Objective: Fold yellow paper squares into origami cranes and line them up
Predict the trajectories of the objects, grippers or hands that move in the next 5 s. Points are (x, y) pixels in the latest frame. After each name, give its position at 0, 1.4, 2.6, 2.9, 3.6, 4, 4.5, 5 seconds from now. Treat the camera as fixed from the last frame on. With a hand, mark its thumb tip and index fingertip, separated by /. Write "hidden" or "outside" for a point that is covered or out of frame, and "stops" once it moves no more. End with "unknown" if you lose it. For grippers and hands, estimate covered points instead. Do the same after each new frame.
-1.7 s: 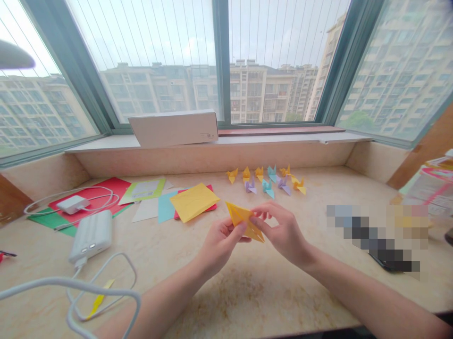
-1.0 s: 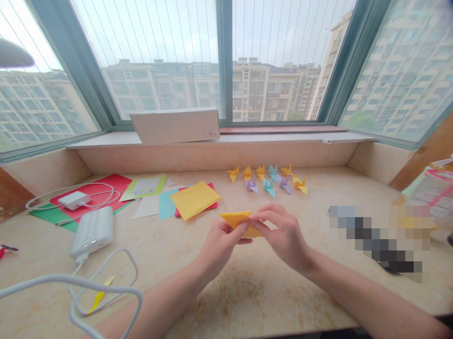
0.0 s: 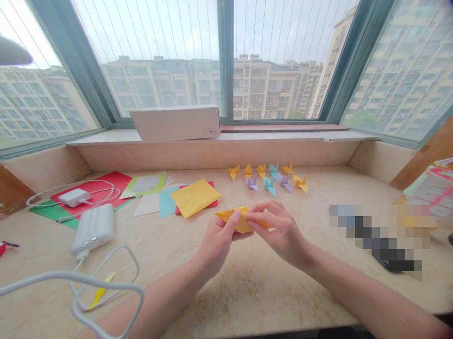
left hand: (242, 212)/(252, 213) (241, 210)/(246, 209) (245, 214)/(252, 211) (256, 225)/(257, 211) (249, 219)/(255, 209) (250, 217)/(257, 214) (255, 223)/(258, 215) (248, 220)/(252, 213)
right hand: (253, 223)/(244, 218) (250, 227)/(242, 221) (251, 224)/(246, 224) (256, 220)/(254, 217) (253, 219)/(248, 218) (253, 219)/(249, 220) (253, 218)/(252, 219) (252, 226)/(243, 225)

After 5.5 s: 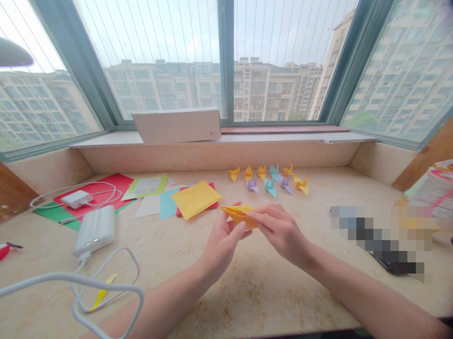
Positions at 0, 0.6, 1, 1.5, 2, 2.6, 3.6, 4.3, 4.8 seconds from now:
folded yellow origami paper: (243, 216) (247, 219) (249, 224) (251, 232) (249, 215) (249, 219) (247, 224) stops
left hand: (249, 221)/(244, 205) (241, 218)/(246, 219) (243, 222)/(245, 222) (246, 228)/(247, 234) (249, 218)/(239, 214) (252, 221)/(246, 216) (252, 221)/(255, 224) (251, 220)/(253, 226) (250, 220)/(252, 229)
right hand: (257, 222)/(245, 217) (257, 216)/(251, 211) (257, 216)/(255, 221) (253, 222)/(256, 228) (253, 215)/(248, 208) (252, 218)/(245, 212) (255, 223)/(250, 223) (253, 221)/(248, 220) (250, 223)/(249, 227)

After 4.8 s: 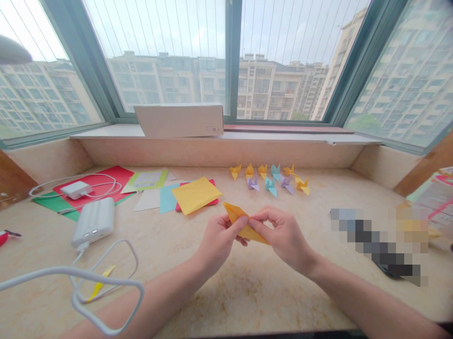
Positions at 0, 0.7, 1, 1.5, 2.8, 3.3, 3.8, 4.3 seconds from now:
folded yellow origami paper: (246, 223) (240, 216) (242, 216) (246, 212) (243, 220) (242, 215) (242, 212) (247, 215)
left hand: (251, 218)/(252, 227) (245, 213)/(248, 214) (246, 215)/(250, 214) (254, 222)/(256, 213) (254, 224)/(252, 217) (253, 221)/(250, 213) (252, 217)/(251, 216) (254, 220)/(254, 217)
right hand: (250, 221)/(249, 225) (249, 230)/(242, 226) (251, 225)/(248, 225) (255, 219)/(253, 208) (252, 226)/(246, 227) (251, 224)/(243, 221) (252, 221)/(247, 216) (257, 212)/(253, 210)

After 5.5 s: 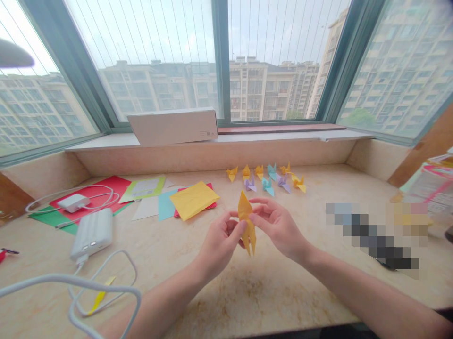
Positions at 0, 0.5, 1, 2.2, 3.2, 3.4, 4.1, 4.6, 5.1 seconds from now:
folded yellow origami paper: (246, 222) (246, 221) (248, 222) (246, 218) (238, 212) (240, 211) (234, 207) (248, 222) (249, 220)
left hand: (250, 220)/(248, 220) (246, 219)/(237, 207) (244, 220)/(246, 222) (248, 222)/(246, 222) (246, 217)/(240, 223) (246, 219)/(238, 228) (241, 214)/(239, 217) (254, 228)/(251, 231) (245, 220)/(247, 216)
right hand: (249, 216)/(248, 203) (249, 219)/(250, 215) (255, 218)/(249, 219) (250, 219)/(248, 205) (242, 227)/(237, 220) (241, 228)/(239, 223) (239, 235)/(241, 248) (248, 219)/(245, 220) (252, 219)/(249, 217)

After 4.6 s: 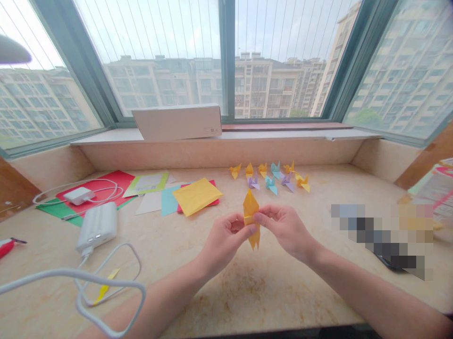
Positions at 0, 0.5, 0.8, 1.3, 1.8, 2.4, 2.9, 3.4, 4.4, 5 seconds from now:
folded yellow origami paper: (251, 219) (253, 217) (252, 217) (247, 210) (244, 213) (246, 216) (250, 217) (250, 216) (248, 213) (250, 210)
left hand: (258, 226)/(255, 229) (249, 217)/(251, 214) (254, 227)/(251, 216) (252, 222)/(246, 226) (249, 216)/(248, 211) (249, 217)/(252, 214) (254, 221)/(256, 220) (250, 216)/(244, 205) (248, 212)/(242, 212) (251, 219)/(253, 216)
right hand: (252, 216)/(249, 217) (256, 217)/(253, 215) (257, 221)/(254, 219) (254, 221)/(257, 217) (251, 222)/(250, 220) (253, 218)/(249, 209) (253, 216)/(250, 210) (256, 212)/(252, 204) (252, 216)/(247, 211) (251, 218)/(249, 214)

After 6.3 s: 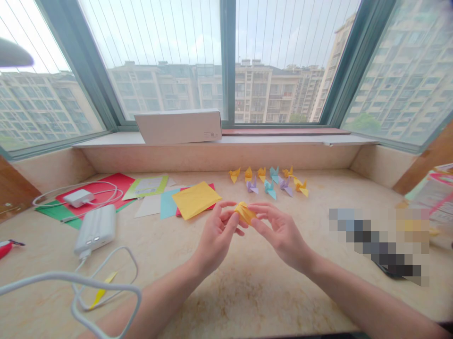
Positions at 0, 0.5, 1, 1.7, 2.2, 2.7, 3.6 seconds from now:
left hand: (241, 213)/(238, 207) (243, 216)/(240, 203) (240, 213)/(235, 208) (248, 219)/(247, 214) stops
right hand: (252, 221)/(246, 210) (251, 221)/(250, 210) (258, 215)/(253, 213) (262, 210)/(262, 200) (250, 221)/(253, 208) (250, 222)/(248, 220) (253, 219)/(250, 219)

